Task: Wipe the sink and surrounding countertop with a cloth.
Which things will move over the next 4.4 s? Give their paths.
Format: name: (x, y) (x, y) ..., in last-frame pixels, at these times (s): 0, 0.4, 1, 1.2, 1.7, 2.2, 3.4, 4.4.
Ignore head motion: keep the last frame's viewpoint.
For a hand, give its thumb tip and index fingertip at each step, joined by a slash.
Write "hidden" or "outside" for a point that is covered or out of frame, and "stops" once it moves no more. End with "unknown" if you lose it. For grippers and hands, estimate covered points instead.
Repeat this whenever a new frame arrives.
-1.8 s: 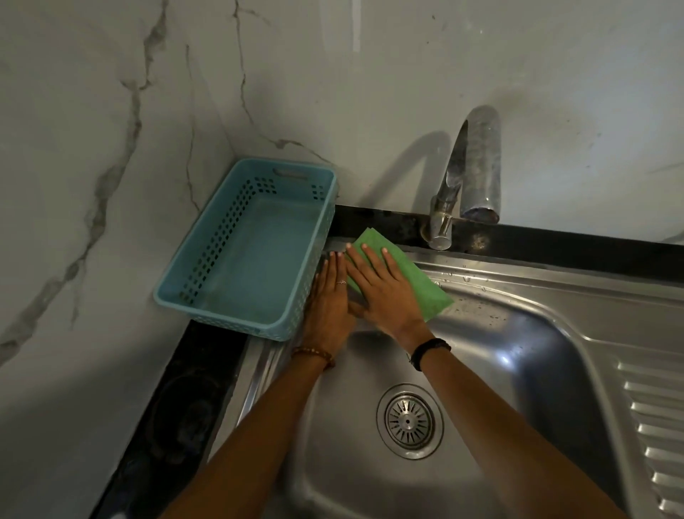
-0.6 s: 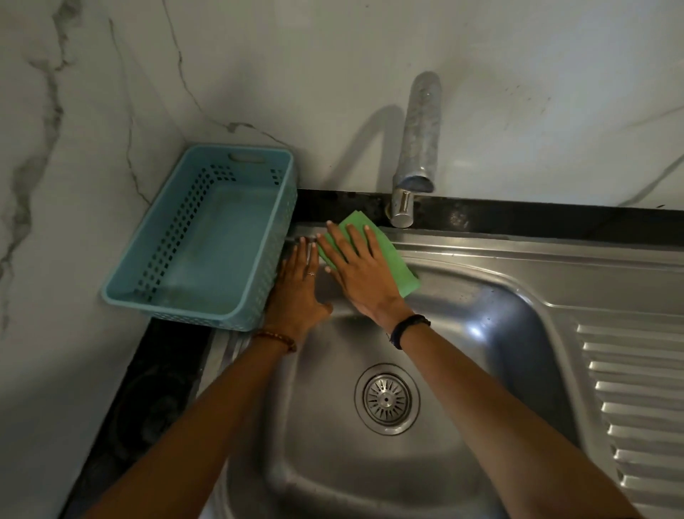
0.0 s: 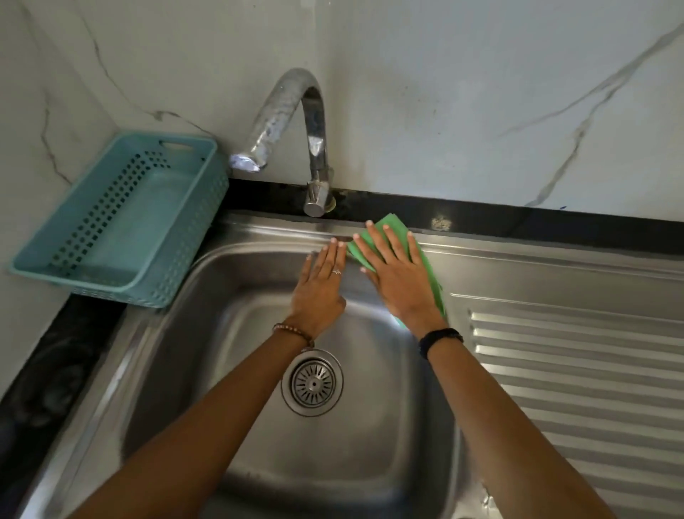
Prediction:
green cleaning cloth: (400, 260) (409, 274) (408, 269) (425, 280) (494, 311) (491, 383) (640, 359) (455, 270)
left hand: (338, 290)/(340, 239) (328, 289)/(338, 238) (357, 301)/(370, 247) (387, 310)/(391, 254) (431, 319)/(437, 307) (488, 342)/(501, 352) (457, 302)/(452, 275) (412, 277)/(403, 239)
right hand: (366, 267)/(363, 230) (376, 261)/(373, 228) (378, 274)/(372, 238) (401, 285)/(400, 241) (533, 265)/(487, 268) (521, 359)/(493, 325) outside/(642, 314) (402, 273)/(417, 229)

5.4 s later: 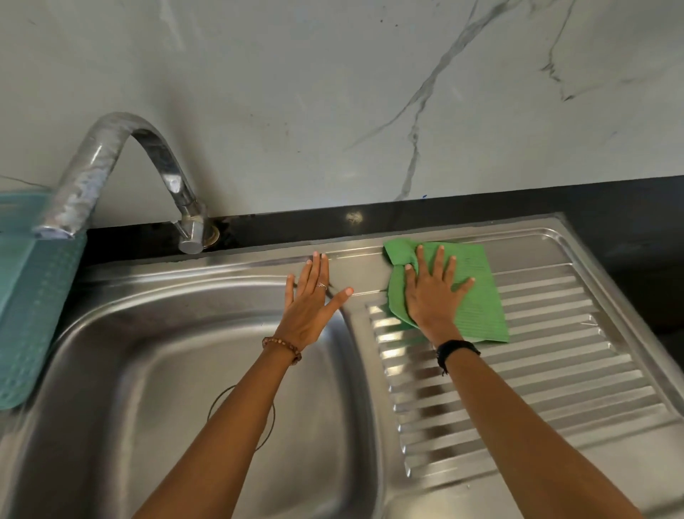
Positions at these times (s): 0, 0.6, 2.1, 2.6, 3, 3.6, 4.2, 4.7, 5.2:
green cleaning cloth: (451, 289) (401, 290) (576, 261) (571, 267) (579, 264) (610, 316) (542, 307) (414, 308) (401, 330)
left hand: (349, 287)/(323, 252) (358, 283)/(335, 250) (492, 289)/(479, 256) (519, 291)/(491, 261) (549, 297)/(493, 261) (550, 318)/(490, 275) (476, 396)/(406, 350) (437, 428)/(369, 383) (437, 429)/(369, 393)
right hand: (410, 266)/(423, 244) (349, 292)/(347, 262) (538, 255)/(537, 230) (532, 252)/(531, 232) (542, 257)/(540, 234) (570, 300)/(581, 277) (505, 290)/(516, 269) (372, 313)/(375, 281) (368, 358)/(350, 326)

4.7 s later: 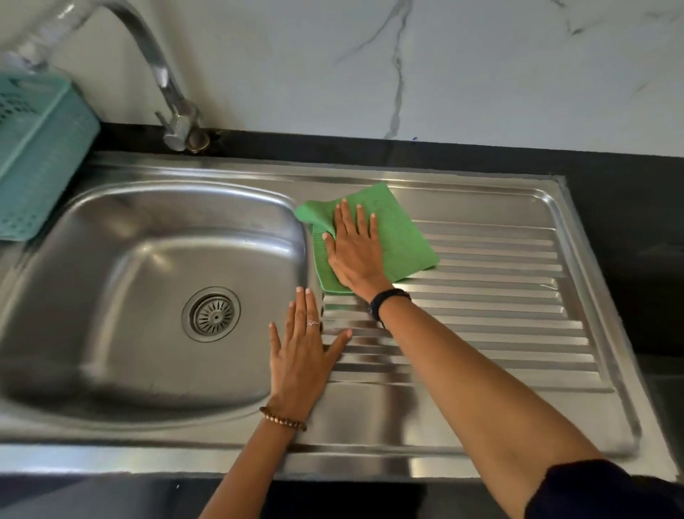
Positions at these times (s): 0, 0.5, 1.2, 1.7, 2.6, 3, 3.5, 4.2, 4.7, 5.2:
green cleaning cloth: (370, 238) (352, 254) (519, 270) (570, 294) (344, 266) (386, 290) (552, 301) (572, 309) (348, 290) (389, 312)
left hand: (349, 332)/(304, 287) (350, 333)/(302, 295) (504, 369)/(479, 310) (482, 361)/(456, 309) (360, 368)/(313, 320) (390, 385)/(353, 328) (489, 405)/(462, 337) (452, 397)/(412, 333) (367, 396)/(309, 345) (375, 404)/(321, 353)
right hand: (327, 233)/(339, 207) (312, 269)/(304, 240) (481, 264)/(478, 237) (540, 281)/(557, 258) (298, 278)/(300, 250) (350, 305)/(340, 271) (517, 295)/(522, 264) (536, 297)/(551, 270) (304, 300)/(304, 276) (353, 325)/(347, 290)

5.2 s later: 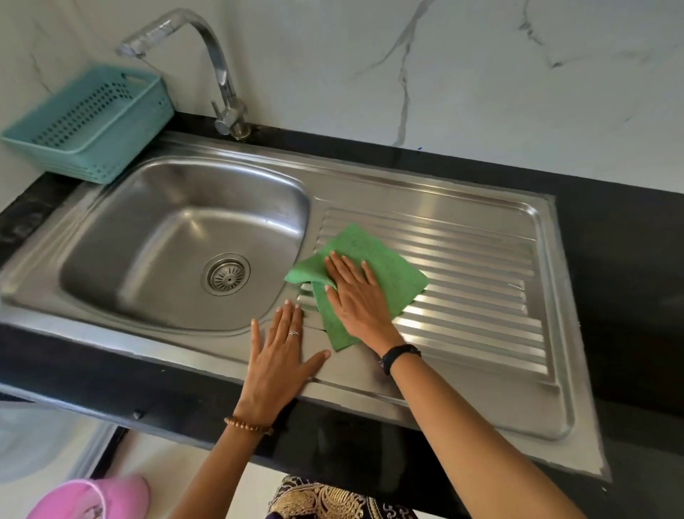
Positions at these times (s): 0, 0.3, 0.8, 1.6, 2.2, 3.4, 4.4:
green cleaning cloth: (361, 280) (462, 304) (537, 341) (325, 274) (437, 321) (412, 319) (474, 344)
left hand: (329, 344)/(293, 296) (403, 371)/(386, 315) (416, 385)/(402, 330) (334, 355)/(281, 296) (386, 381)/(381, 330) (331, 370)/(303, 314) (365, 400)/(372, 356)
right hand: (328, 284)/(330, 257) (427, 302)/(429, 274) (505, 330)/(519, 305) (283, 287)/(284, 263) (405, 328)/(400, 296) (373, 317)/(380, 288) (441, 348)/(441, 314)

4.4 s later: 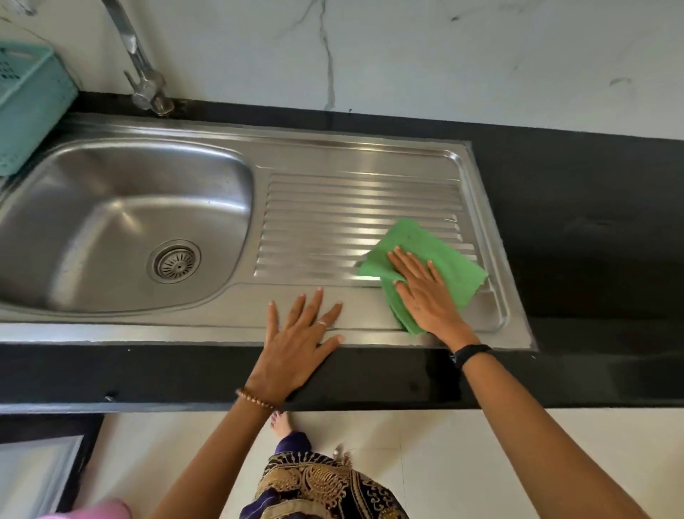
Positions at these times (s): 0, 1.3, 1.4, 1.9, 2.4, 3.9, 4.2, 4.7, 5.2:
green cleaning cloth: (423, 270) (275, 262) (285, 272) (448, 278) (477, 301) (218, 290) (144, 307) (178, 295) (7, 318)
left hand: (339, 332)/(338, 294) (270, 333)/(210, 294) (275, 335)/(222, 295) (355, 358)/(313, 298) (315, 354)/(285, 303) unknown
right hand: (397, 279)/(392, 251) (248, 297)/(232, 271) (260, 307)/(242, 280) (423, 300)/(417, 268) (463, 322)/(462, 294) (191, 326)/(172, 299) (111, 333)/(88, 310) (163, 342)/(127, 324) outside

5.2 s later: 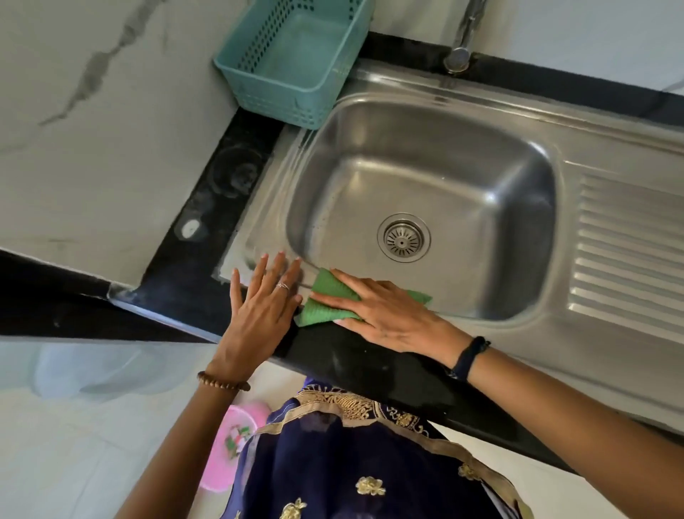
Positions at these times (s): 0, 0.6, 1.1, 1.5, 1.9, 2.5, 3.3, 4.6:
green cleaning cloth: (347, 299) (311, 281) (278, 188) (289, 244) (317, 142) (323, 161) (343, 141) (412, 114)
left hand: (294, 288)/(294, 254) (247, 233)/(250, 198) (256, 221)/(250, 176) (277, 182)/(271, 147) (297, 180)/(286, 145) (322, 169)/(312, 136) (317, 168)/(329, 146) (347, 150)/(351, 98)
right hand: (333, 319)/(309, 288) (299, 300)/(278, 268) (264, 200)/(273, 170) (268, 225)/(282, 202) (314, 137)/(332, 135) (310, 175)/(300, 169) (334, 135)/(339, 128) (390, 128)/(389, 93)

